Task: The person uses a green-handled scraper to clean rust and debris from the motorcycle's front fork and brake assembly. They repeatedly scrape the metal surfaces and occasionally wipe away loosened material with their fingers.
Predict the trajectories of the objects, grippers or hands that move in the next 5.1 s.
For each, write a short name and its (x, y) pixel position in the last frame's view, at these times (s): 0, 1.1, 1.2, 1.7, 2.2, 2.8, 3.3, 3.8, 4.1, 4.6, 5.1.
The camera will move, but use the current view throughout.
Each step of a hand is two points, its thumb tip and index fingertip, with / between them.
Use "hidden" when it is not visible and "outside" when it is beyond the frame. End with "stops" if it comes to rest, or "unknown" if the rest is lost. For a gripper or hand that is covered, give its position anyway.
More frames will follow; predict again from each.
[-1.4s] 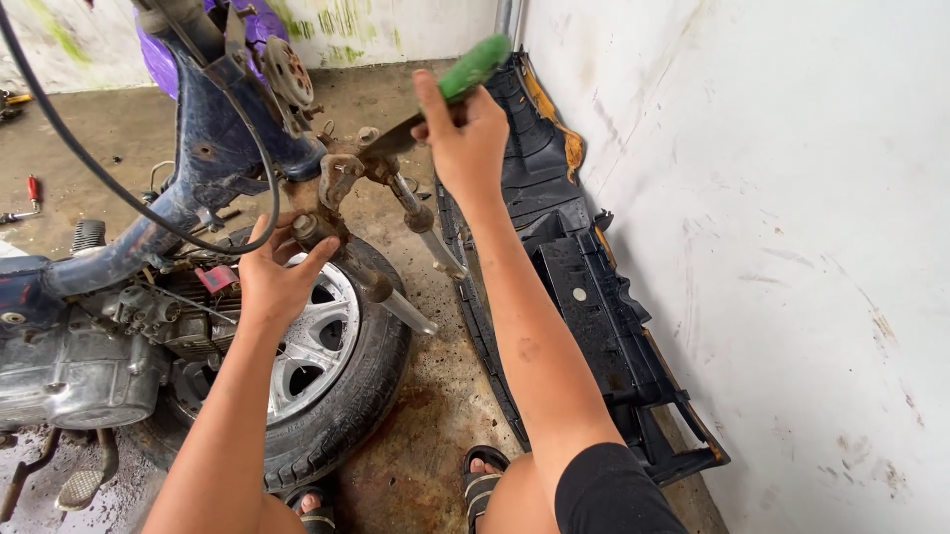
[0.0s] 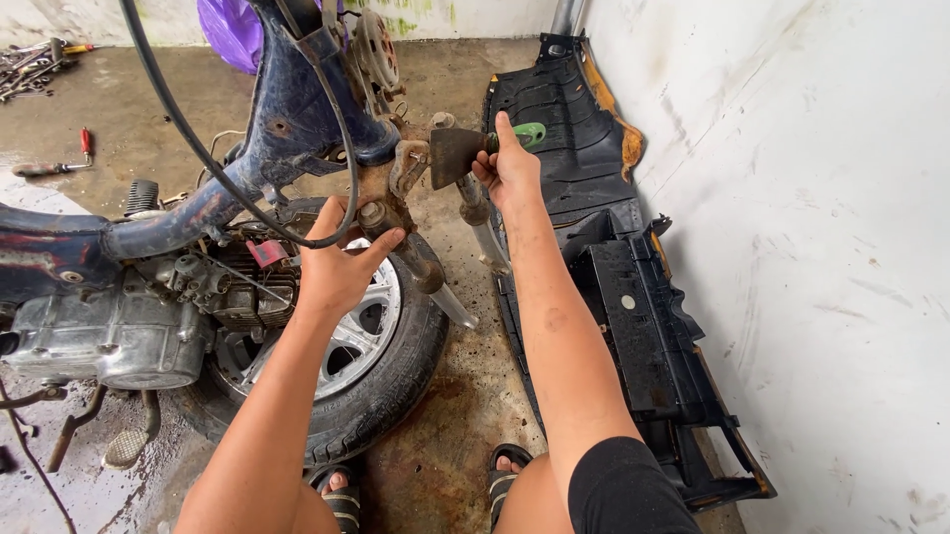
green-handled metal scraper: (487, 144) (506, 124) (505, 129) (500, 139) (500, 143) (510, 129) (498, 138) (502, 132) (506, 114) stops
left hand: (398, 229)/(371, 203) (401, 231)/(378, 202) (398, 228)/(372, 194) (395, 226)/(370, 197) (396, 228)/(370, 197) (401, 233)/(377, 206) (398, 231)/(374, 202) (394, 234)/(373, 210) (395, 231)/(376, 204) (398, 234)/(372, 226) (392, 232)/(372, 215)
right hand: (501, 117)/(490, 152) (520, 96)/(512, 123) (522, 100)/(516, 125) (518, 122)/(505, 144) (518, 124)/(507, 148) (530, 106)/(520, 124) (519, 117)/(515, 140) (520, 106)/(513, 133) (523, 84)/(511, 113) (528, 85)/(517, 114) (523, 95)/(522, 111)

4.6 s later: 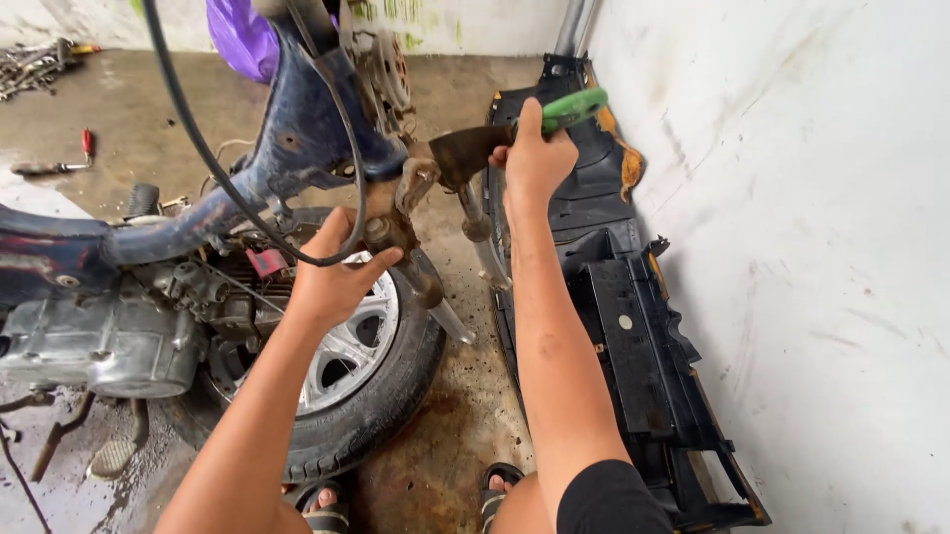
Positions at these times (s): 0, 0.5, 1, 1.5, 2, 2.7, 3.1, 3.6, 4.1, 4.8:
green-handled metal scraper: (515, 133) (512, 137) (504, 150) (506, 158) (490, 206) (514, 176) (501, 178) (506, 176) (497, 171) (500, 166)
left hand: (399, 246)/(373, 238) (393, 244)/(373, 226) (393, 243)/(372, 225) (395, 246)/(374, 226) (394, 247)/(371, 220) (394, 247)/(373, 212) (395, 248)/(373, 221) stops
right hand: (532, 104)/(521, 131) (526, 112)/(525, 127) (517, 131)/(514, 151) (523, 138)/(513, 159) (511, 203)/(494, 218) (528, 155)/(517, 178) (512, 155)/(502, 176) (518, 156)/(505, 174) (509, 143)/(497, 167) (513, 135)/(498, 160)

